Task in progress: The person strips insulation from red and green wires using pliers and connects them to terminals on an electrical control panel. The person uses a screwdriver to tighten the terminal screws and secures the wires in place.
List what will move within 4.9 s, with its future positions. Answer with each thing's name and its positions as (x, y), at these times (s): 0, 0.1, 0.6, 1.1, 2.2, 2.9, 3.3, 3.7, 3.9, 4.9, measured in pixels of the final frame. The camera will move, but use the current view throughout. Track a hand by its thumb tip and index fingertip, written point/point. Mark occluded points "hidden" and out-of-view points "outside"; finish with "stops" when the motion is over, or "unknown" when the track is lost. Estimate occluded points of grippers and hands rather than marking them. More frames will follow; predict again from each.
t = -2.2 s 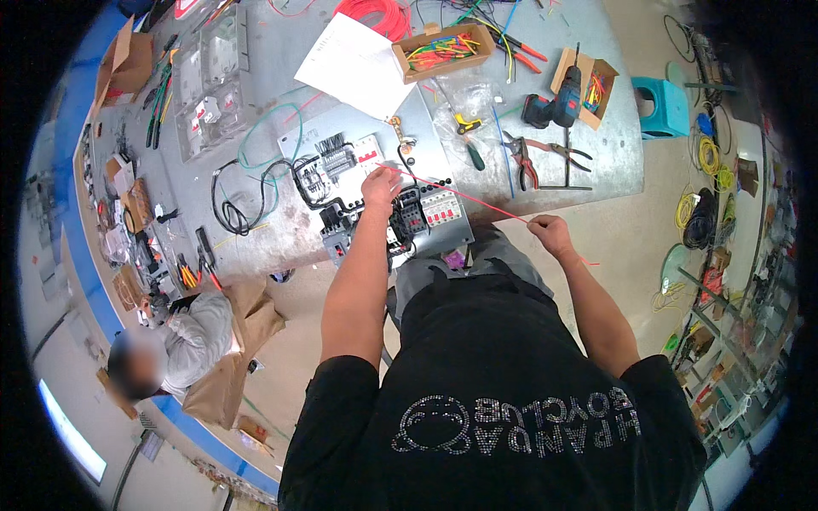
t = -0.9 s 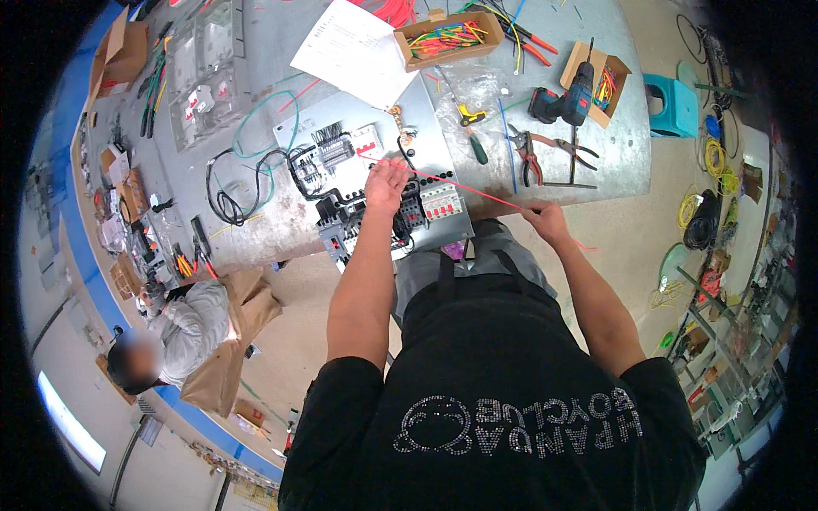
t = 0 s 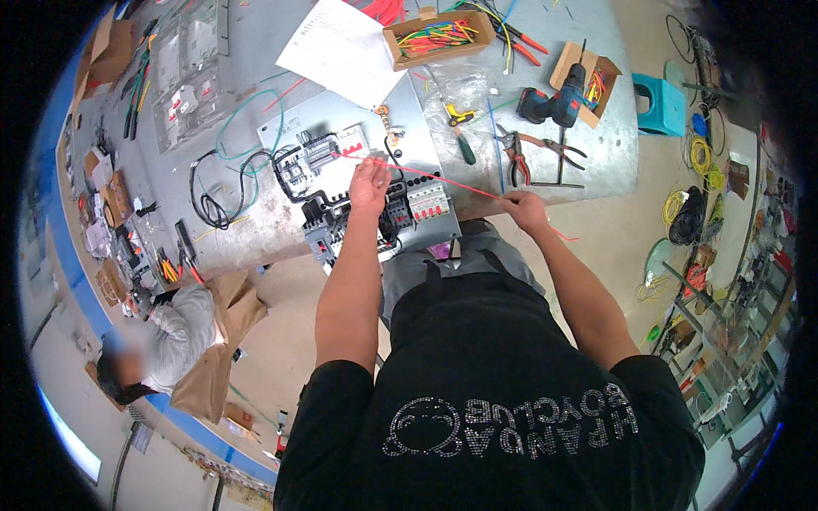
red wire length: (456, 183) (456, 184) (457, 187) (457, 185) (404, 234) (400, 261) (397, 263) (396, 251) (403, 256) (478, 222)
red and black handled pliers: (552, 146) (552, 146) (552, 146) (552, 146) (552, 146) (552, 146) (552, 146) (552, 146) (552, 146) (562, 174)
left hand: (369, 159)/(371, 159) (368, 160)/(370, 159) (365, 161)/(365, 158) (365, 159)/(365, 157) (441, 234)/(439, 225) (419, 263)/(419, 259) (416, 262)/(414, 258) (392, 258)/(390, 258) (403, 261)/(400, 263) (480, 214)/(485, 217)
right hand: (503, 202)/(505, 201) (502, 202)/(505, 201) (497, 201)/(498, 202) (497, 201)/(498, 200) (451, 231)/(452, 225) (431, 266)/(432, 260) (427, 265)/(431, 259) (477, 209)/(480, 193) (535, 160)/(537, 150) (558, 196)/(545, 192)

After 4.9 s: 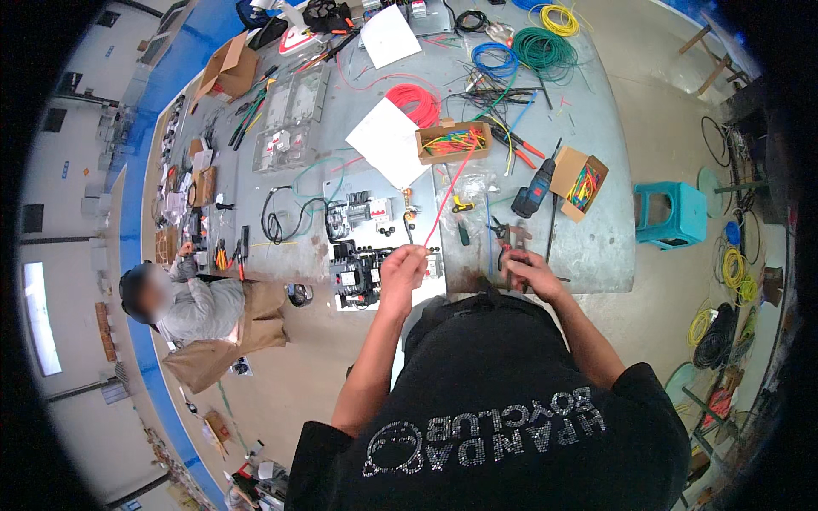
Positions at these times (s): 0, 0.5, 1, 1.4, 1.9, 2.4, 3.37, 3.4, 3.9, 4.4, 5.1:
red wire length: (421, 255) (397, 258) (391, 256) (412, 255) (425, 268) (426, 284) (421, 294) (421, 293) (404, 288) (401, 270) (415, 265)
red and black handled pliers: (520, 249) (441, 247) (431, 254) (446, 265) (462, 276) (466, 282) (469, 272) (469, 272) (476, 260) (494, 241) (444, 243)
left hand: (422, 250)/(427, 254) (394, 244)/(403, 248) (392, 247)/(394, 250) (411, 252)/(415, 246) (431, 265)/(435, 264) (433, 281)/(437, 285) (421, 297)/(421, 303) (421, 297)/(421, 302) (416, 281)/(417, 281) (411, 264)/(412, 265) (420, 267)/(422, 275)
right hand: (510, 264)/(504, 263) (444, 261)/(433, 229) (433, 269)/(421, 235) (441, 280)/(443, 250) (452, 294)/(463, 279) (458, 298)/(465, 284) (464, 287)/(471, 278) (464, 287)/(471, 278) (469, 274)/(475, 269) (480, 253)/(488, 257) (422, 256)/(425, 255)

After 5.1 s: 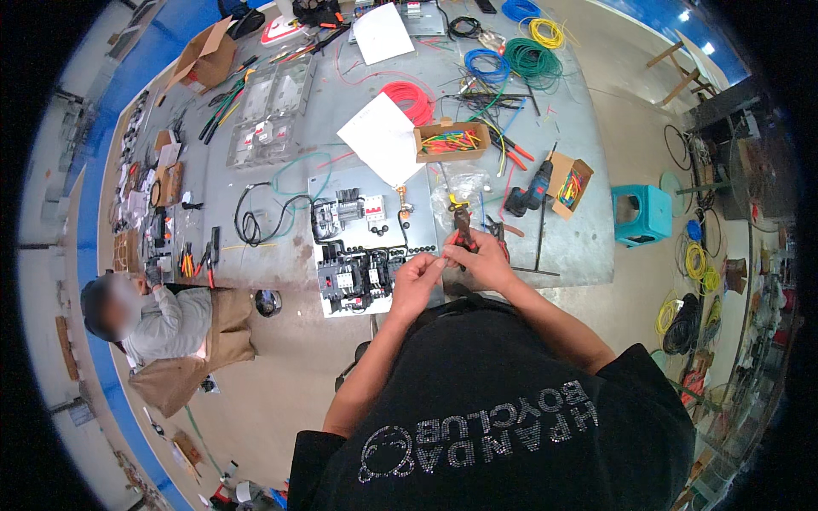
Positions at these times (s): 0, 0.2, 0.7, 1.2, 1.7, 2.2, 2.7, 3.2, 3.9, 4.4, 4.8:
red wire length: (437, 259) (441, 260) (451, 252) (457, 249) (469, 235) (468, 216) (481, 230) (440, 221) (492, 310) (488, 321) (483, 313)
red and black handled pliers: (465, 236) (471, 236) (480, 230) (491, 221) (522, 196) (487, 206) (494, 226) (454, 223) (492, 320) (484, 333) (480, 326)
left hand: (442, 261)/(443, 270) (445, 259)/(444, 270) (449, 258)/(454, 259) (446, 267)/(450, 271) (429, 290)/(437, 294) (426, 291)/(435, 296) (446, 293)/(452, 299) (412, 296)/(421, 302) (271, 224)/(265, 220) (286, 229)/(284, 229) (281, 227)/(280, 228)
right hand: (448, 249)/(449, 249) (451, 248)/(451, 247) (460, 240)/(459, 241) (470, 228)/(470, 227) (499, 195)/(500, 199) (470, 209)/(467, 212) (480, 221)/(479, 226) (438, 226)/(436, 231) (482, 314)/(482, 316) (474, 325)/(474, 330) (470, 319)/(470, 322)

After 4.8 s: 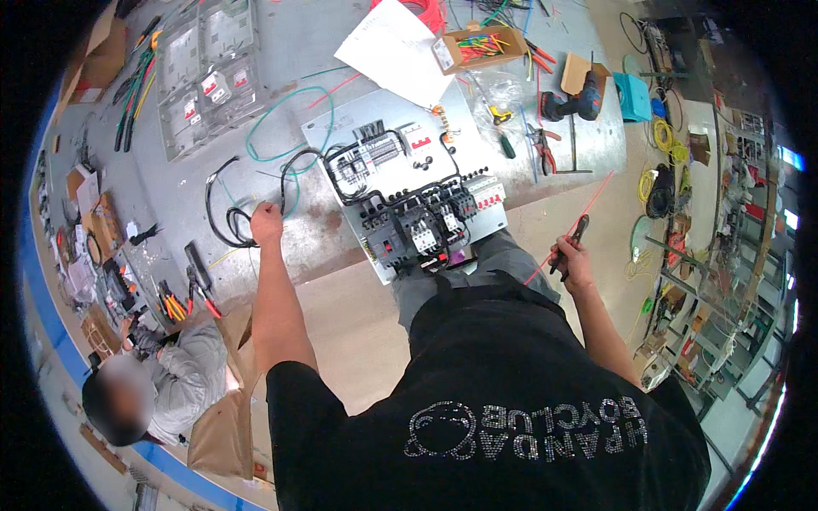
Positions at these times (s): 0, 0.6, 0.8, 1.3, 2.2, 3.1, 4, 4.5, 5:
red wire length: (571, 230) (571, 236) (576, 237) (561, 218) (553, 174) (590, 75) (416, 163) (469, 243) (564, 173)
red and black handled pliers: (573, 243) (570, 250) (570, 252) (561, 231) (564, 172) (607, 64) (495, 159) (529, 217) (613, 176)
green wire length: (288, 141) (285, 140) (281, 143) (254, 166) (362, 198) (451, 150) (314, 258) (444, 196) (427, 236)
left hand: (275, 204)/(271, 206) (278, 163)/(277, 175) (277, 162)/(282, 169) (218, 157)/(222, 162) (376, 198)/(369, 184) (511, 214)/(493, 216) (429, 202)/(436, 200) (458, 243)/(449, 233) (391, 243)/(383, 243)
right hand: (561, 238)/(560, 241) (559, 246)/(557, 249) (559, 248)/(559, 251) (551, 229)/(549, 232) (549, 177)/(545, 180) (593, 89)/(571, 76) (489, 216)/(451, 174) (537, 249)/(536, 215) (607, 197)/(609, 183)

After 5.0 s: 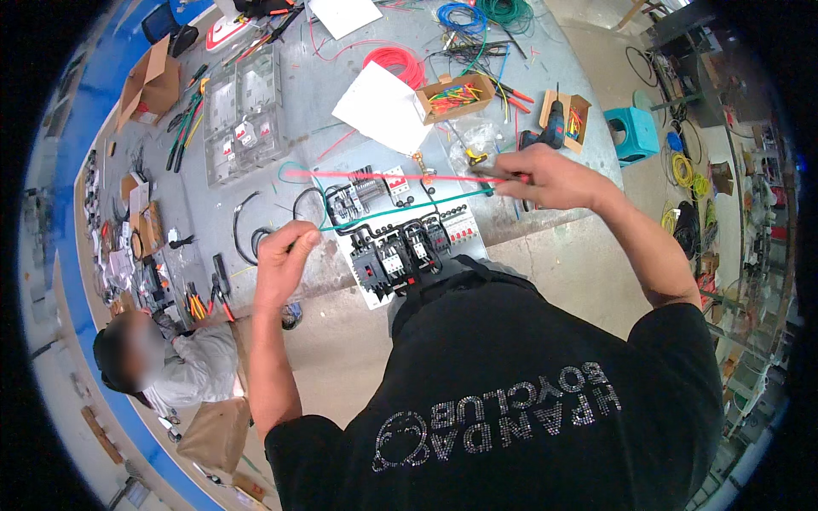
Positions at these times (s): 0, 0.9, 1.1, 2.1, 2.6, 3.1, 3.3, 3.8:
red wire length: (454, 179) (323, 184) (339, 215) (335, 203) (360, 276) (359, 264) (337, 250) (309, 233)
red and black handled pliers: (509, 175) (379, 186) (385, 208) (348, 193) (379, 263) (372, 258) (353, 243) (325, 222)
green wire length: (332, 227) (291, 239) (289, 243) (274, 182) (263, 237) (253, 214) (233, 211) (219, 206)
left hand: (318, 236)/(316, 237) (302, 242)/(300, 237) (295, 245)/(292, 240) (404, 278)/(424, 264) (407, 304)/(421, 287) (413, 314)/(427, 298) (401, 312)/(416, 296) (382, 311)/(401, 294)
right hand: (502, 195)/(510, 184) (376, 202)/(376, 185) (384, 230)/(389, 223) (328, 196)/(327, 208) (376, 289)/(379, 283) (372, 288)/(384, 282) (350, 274)/(366, 270) (311, 251)/(325, 252)

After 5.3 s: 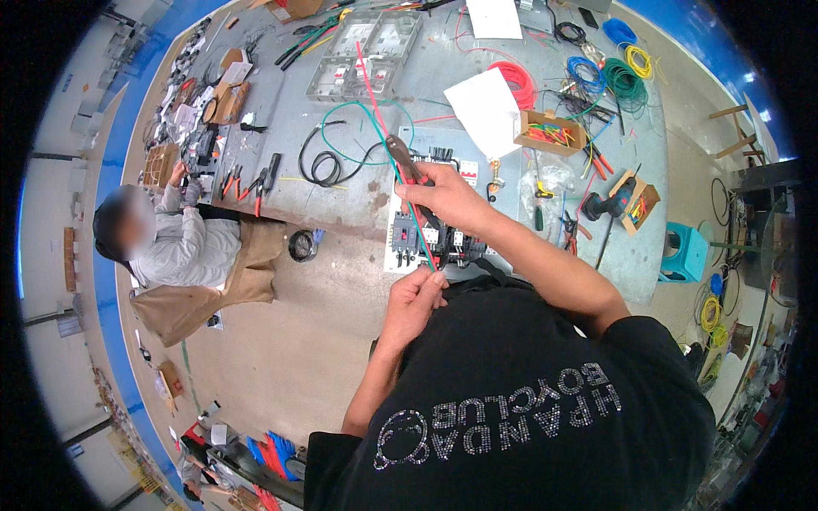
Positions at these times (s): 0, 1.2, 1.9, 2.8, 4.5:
red wire length: (394, 162) (429, 203) (344, 217) (342, 324) (373, 319)
red and black handled pliers: (409, 171) (493, 255) (424, 266) (345, 219) (366, 219)
green wire length: (348, 105) (386, 157) (330, 171) (330, 196) (355, 197)
left hand: (441, 275)/(445, 289) (388, 157)/(402, 156) (313, 153)/(327, 148) (335, 254)/(347, 261) (355, 261)/(366, 267)
right hand: (398, 188)/(405, 196) (488, 269)/(496, 262) (425, 283)/(433, 269) (332, 242)/(333, 243) (348, 234)/(357, 233)

